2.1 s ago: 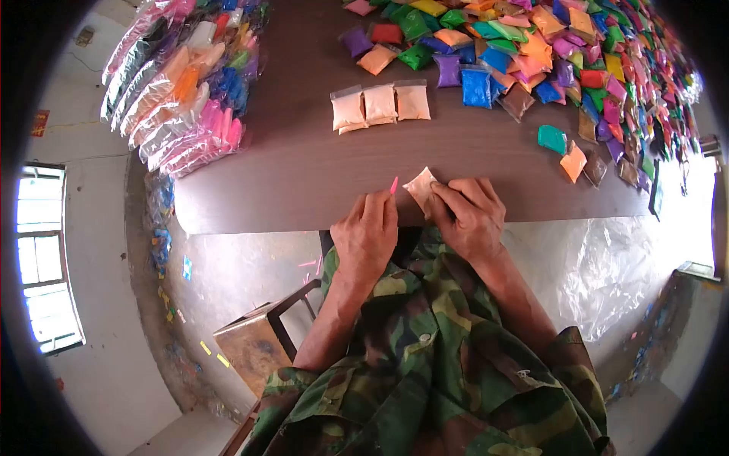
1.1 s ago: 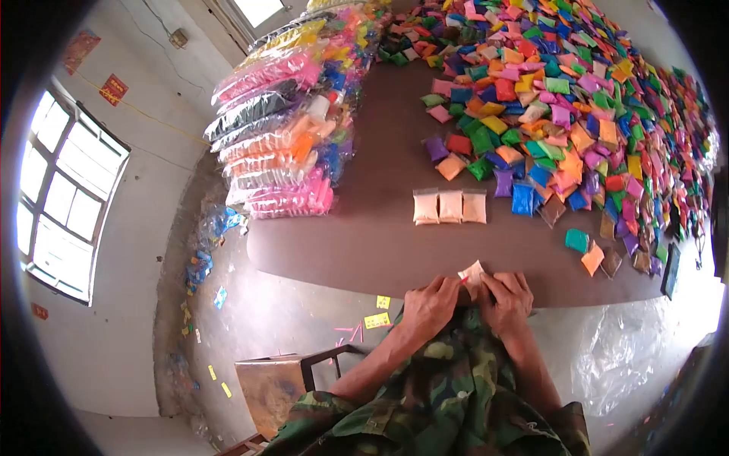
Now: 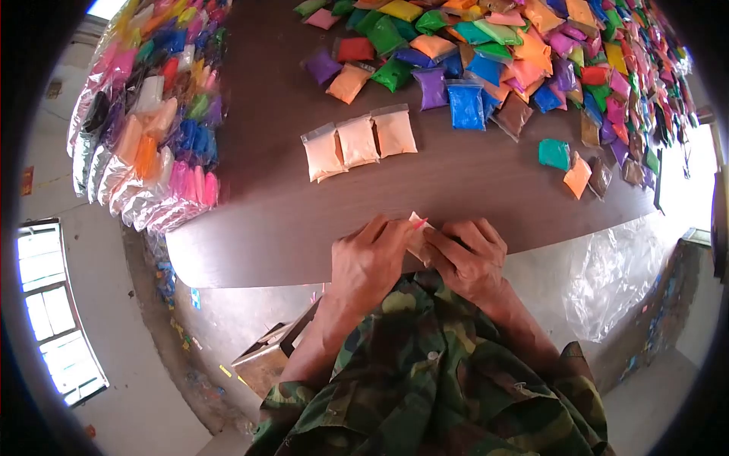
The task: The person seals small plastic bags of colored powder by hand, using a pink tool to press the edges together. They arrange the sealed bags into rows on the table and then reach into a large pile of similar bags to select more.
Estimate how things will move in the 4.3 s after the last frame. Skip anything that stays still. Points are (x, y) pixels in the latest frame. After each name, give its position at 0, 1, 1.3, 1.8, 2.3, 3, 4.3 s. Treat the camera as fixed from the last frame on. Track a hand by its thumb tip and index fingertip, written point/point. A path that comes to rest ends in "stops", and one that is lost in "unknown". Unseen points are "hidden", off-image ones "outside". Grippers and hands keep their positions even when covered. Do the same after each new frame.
pink plastic sculpting tool: (418, 225) (306, 210) stops
small bag of pale peach powder: (419, 237) (421, 226) (423, 220) (427, 222) (417, 157) (391, 130) (393, 132)
left hand: (402, 229)/(401, 226) (302, 218)/(299, 216) stops
right hand: (430, 248)/(429, 232) (436, 245)/(426, 228) (434, 258)/(424, 235) (428, 254)/(430, 230) (433, 181)/(431, 167) (409, 154)/(403, 137) (418, 179)/(417, 171)

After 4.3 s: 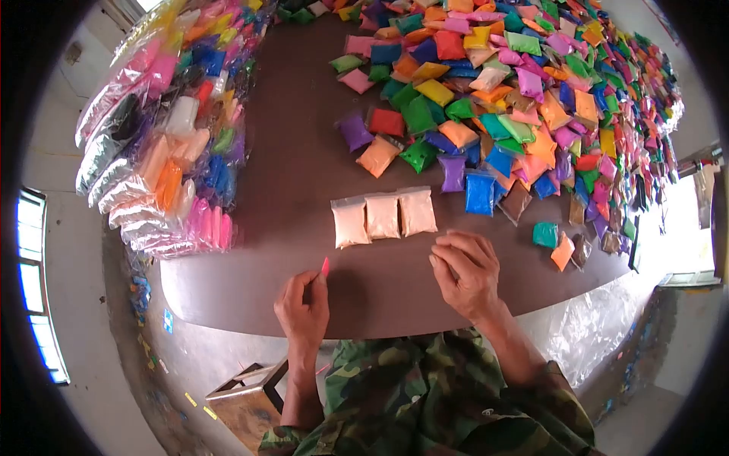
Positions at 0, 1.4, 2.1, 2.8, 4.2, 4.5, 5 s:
small bag of pale peach powder: (490, 76) (486, 55) (488, 97) (458, 277) (467, 275) (469, 272) (473, 262)
right hand: (436, 257)/(438, 251) (500, 86)/(491, 74) (496, 98)/(488, 94) (467, 269)/(454, 259) (465, 276)/(459, 260) (475, 269)/(463, 254) (481, 267)/(473, 241)

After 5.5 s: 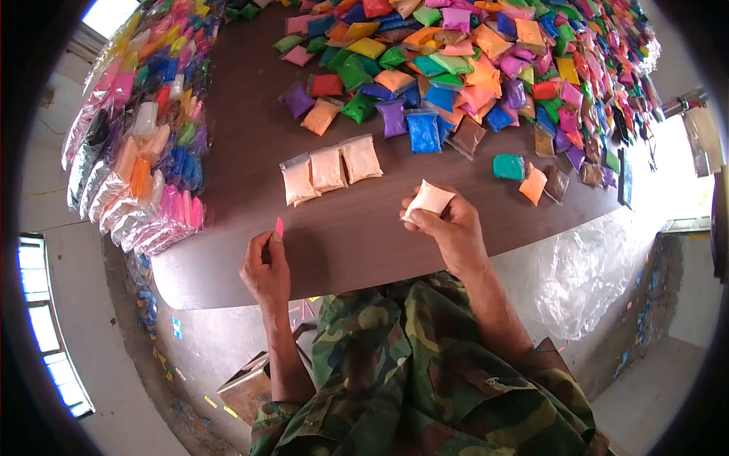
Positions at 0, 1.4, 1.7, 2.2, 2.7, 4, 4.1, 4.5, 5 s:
pink plastic sculpting tool: (279, 230) (279, 231) (279, 230) (279, 231) (280, 231) (284, 248) stops
small bag of pale peach powder: (428, 202) (428, 206) (435, 199) (425, 213) (424, 222) (397, 242) (398, 239) (396, 235) (397, 242)
left hand: (273, 235)/(272, 235) (273, 235)/(273, 235) (273, 234)/(272, 234) (274, 235)/(272, 236) (274, 236)/(272, 236) (378, 243)/(374, 238) (380, 239)/(375, 234) (396, 241)/(391, 233) (386, 240)/(382, 236)
right hand: (415, 210)/(416, 188) (439, 194)/(422, 182) (436, 198)/(429, 178) (419, 221)/(423, 193) (414, 229)/(423, 199) (401, 240)/(398, 224) (402, 237)/(399, 222) (407, 239)/(401, 222) (408, 240)/(402, 228)

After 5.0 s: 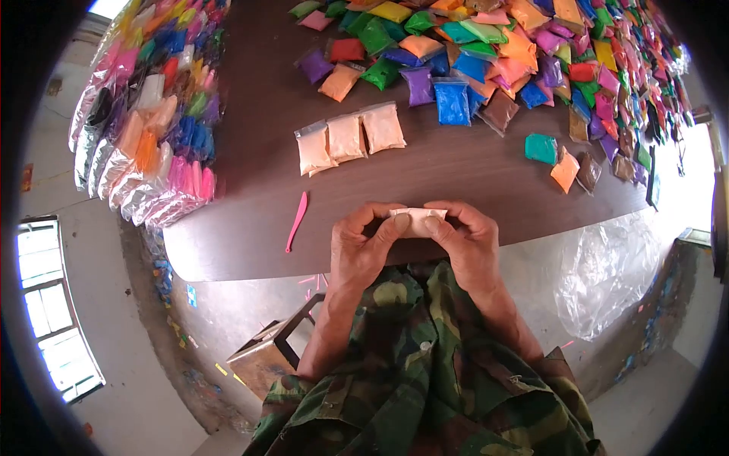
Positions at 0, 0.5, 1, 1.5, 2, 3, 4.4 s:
small bag of pale peach powder: (418, 221) (413, 220) (411, 219) (412, 223) (411, 224) (405, 222) (388, 210)
left hand: (406, 218)/(402, 213) (398, 229)/(392, 219) (395, 232)/(387, 218) (398, 224)/(392, 215) (391, 232)/(387, 221) (385, 221)/(382, 216) (372, 245)/(372, 225)
right hand: (429, 219)/(424, 206) (414, 227)/(417, 213) (409, 225)/(417, 213) (412, 230)/(418, 218) (409, 227)/(415, 219) (404, 227)/(413, 216) (406, 244)/(396, 220)

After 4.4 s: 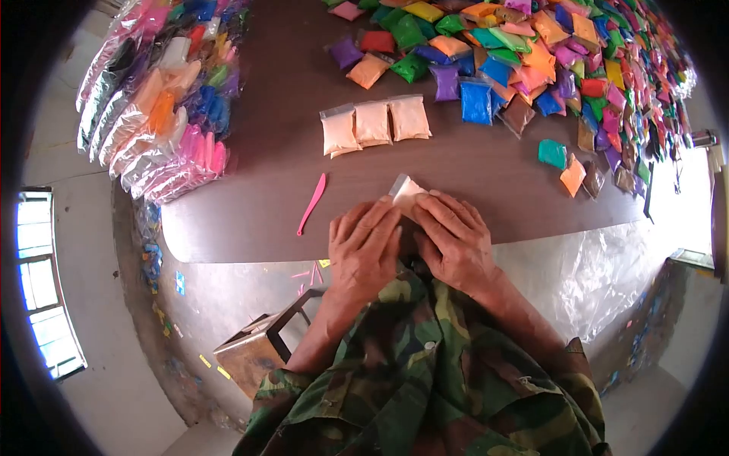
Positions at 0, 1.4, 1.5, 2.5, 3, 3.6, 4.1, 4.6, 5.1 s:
pink plastic sculpting tool: (312, 204) (399, 208) (401, 208) (406, 189) (408, 178) (425, 212) (429, 206) (418, 212) (410, 209)
left hand: (391, 232)/(395, 210) (384, 223)/(383, 217) (385, 222)/(384, 217) (395, 193)/(392, 191) (396, 183)/(393, 184) (408, 211)/(406, 211) (418, 205)/(409, 210) (400, 218)/(400, 217) (394, 218)/(391, 216)
right hand: (424, 233)/(419, 207) (422, 229)/(409, 210) (420, 230)/(409, 210) (421, 226)/(412, 210) (428, 232)/(425, 219) (431, 231)/(428, 221) (429, 228)/(426, 219) (427, 225)/(429, 218) (427, 223)/(428, 212)

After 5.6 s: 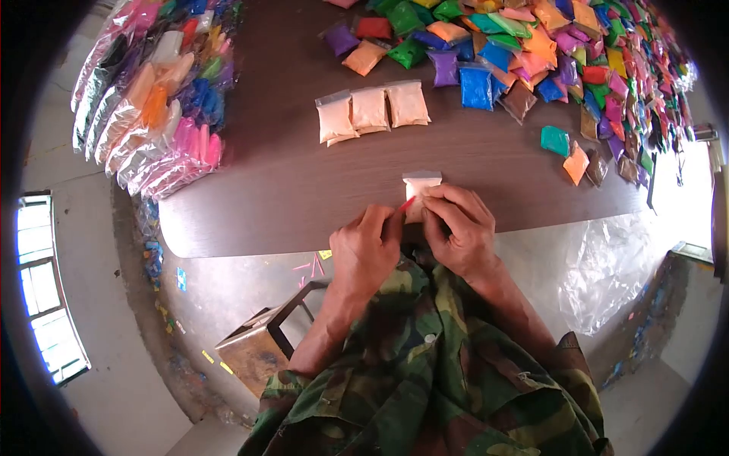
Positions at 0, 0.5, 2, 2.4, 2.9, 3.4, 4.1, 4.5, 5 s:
pink plastic sculpting tool: (407, 205) (402, 213) (394, 177) (322, 182) (319, 179) (318, 180) (326, 184) (411, 190) (428, 169)
left hand: (391, 217)/(388, 218) (387, 221)/(383, 224) (384, 186)/(380, 185) (318, 193)/(314, 194) (315, 188)/(311, 190) (314, 190)/(310, 191) (320, 193)/(317, 193) (397, 194)/(396, 191) (415, 168)/(409, 167)
right hand: (432, 209)/(429, 200) (424, 211)/(427, 202) (436, 211)/(431, 198) (412, 242)/(418, 195) (410, 244)/(418, 194) (408, 258)/(413, 205) (412, 246)/(410, 209) (418, 232)/(414, 207) (422, 228)/(416, 207)

